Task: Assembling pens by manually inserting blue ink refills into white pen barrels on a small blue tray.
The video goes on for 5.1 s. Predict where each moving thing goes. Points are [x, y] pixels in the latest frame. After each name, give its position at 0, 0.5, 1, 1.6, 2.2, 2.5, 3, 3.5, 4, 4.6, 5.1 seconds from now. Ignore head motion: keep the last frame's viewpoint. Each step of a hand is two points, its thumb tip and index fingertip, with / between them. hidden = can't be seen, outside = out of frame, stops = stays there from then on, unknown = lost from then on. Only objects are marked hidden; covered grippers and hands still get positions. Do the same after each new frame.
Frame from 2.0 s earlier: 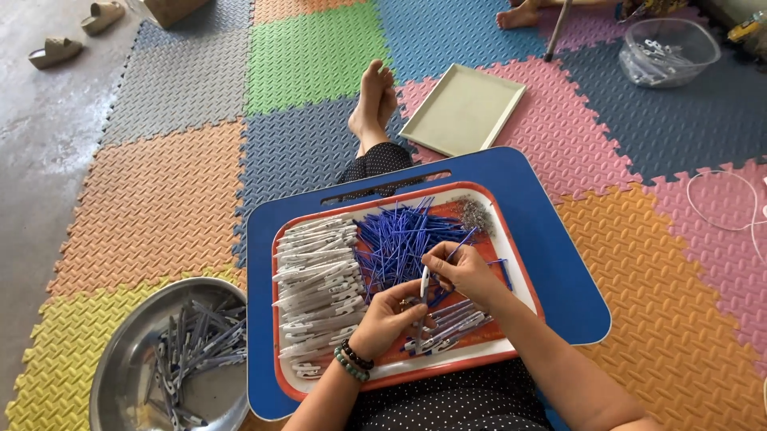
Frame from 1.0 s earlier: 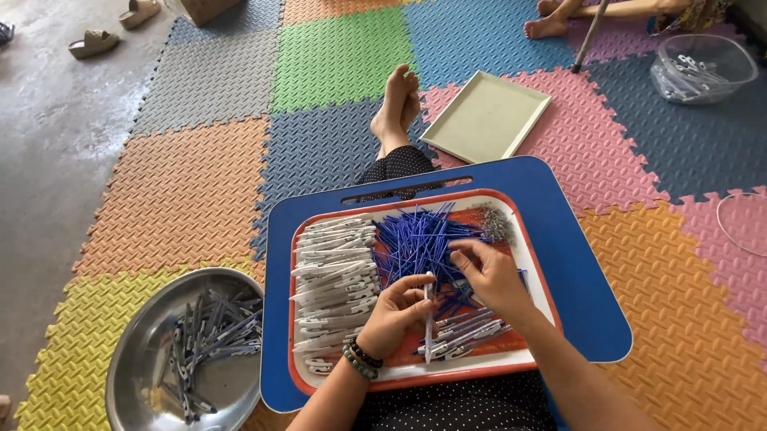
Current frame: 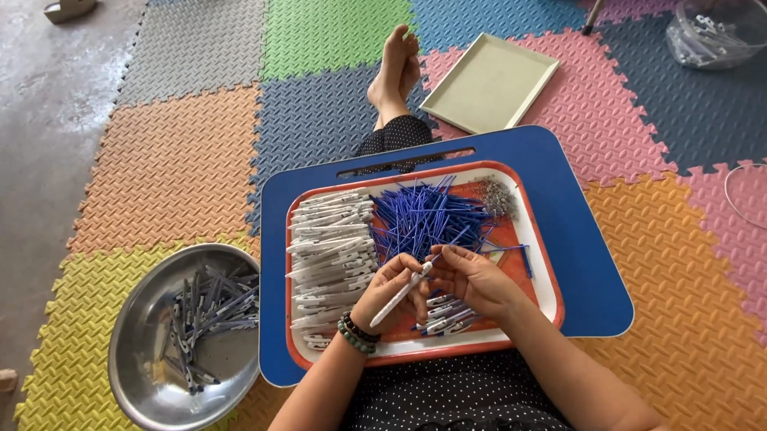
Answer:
blue ink refill: [436, 257] [496, 218] [541, 177] [544, 180] [534, 190] [464, 228] [474, 230] [468, 245] [464, 256] hidden hidden
white pen barrel: [400, 296] [339, 252] hidden hidden hidden hidden hidden hidden hidden hidden hidden
white pen barrel: hidden hidden hidden [464, 289] [446, 274] [420, 261] [418, 264] [429, 266] [428, 269] [426, 269] [442, 281]
left hand: [405, 270]/[416, 267] [336, 251]/[330, 230] [344, 275]/[354, 266] [428, 301]/[430, 300] [434, 292]/[433, 277] [396, 237]/[398, 227] [419, 260]/[405, 222] [432, 273]/[420, 235] [434, 275]/[419, 236] [428, 272]/[421, 241] [439, 298]/[444, 264]
right hand: [448, 247]/[434, 248] [489, 224]/[483, 226] [523, 182]/[527, 184] [532, 178]/[527, 184] [522, 191]/[519, 193] [455, 233]/[450, 233] [450, 241]/[453, 238] [437, 257]/[443, 252] [431, 260]/[438, 258] [448, 261]/[457, 219] [449, 248]/[450, 259]

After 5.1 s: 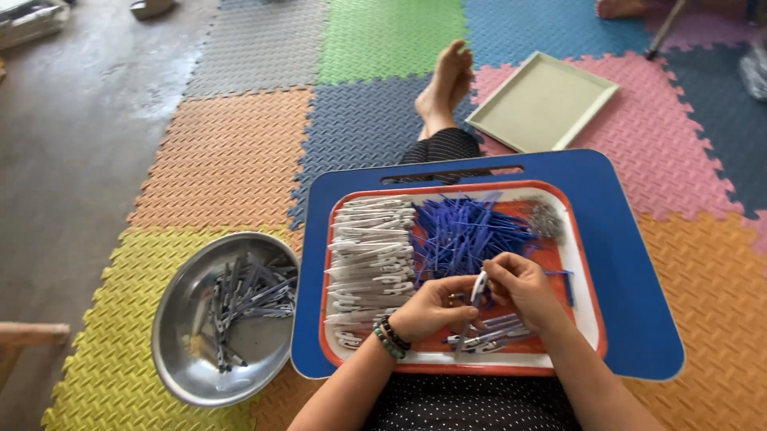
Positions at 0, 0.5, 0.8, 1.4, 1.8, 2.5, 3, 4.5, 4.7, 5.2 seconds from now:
blue ink refill: hidden [549, 237] [529, 245] [493, 260] [501, 252] [584, 205] [604, 207] [602, 204] [604, 204] [531, 264]
white pen barrel: [477, 295] [478, 319] [466, 310] [470, 309] [449, 312] [449, 319] hidden hidden hidden hidden
white pen barrel: hidden hidden hidden hidden hidden hidden hidden [491, 315] [492, 314] [456, 292]
left hand: [473, 311]/[481, 277] [474, 332]/[493, 286] [470, 316]/[479, 269] [472, 312]/[485, 279] [458, 294]/[469, 287] [461, 298]/[473, 280] [374, 272]/[387, 265] [453, 341]/[454, 334] [453, 329]/[454, 320] [439, 275]/[441, 267]
right hand: [488, 263]/[488, 273] [570, 224]/[558, 221] [502, 257]/[498, 255] [496, 256]/[485, 260] [500, 253]/[495, 256] [567, 206]/[567, 212] [589, 205]/[583, 212] [591, 205]/[583, 208] [581, 206]/[584, 207] [490, 270]/[494, 267]

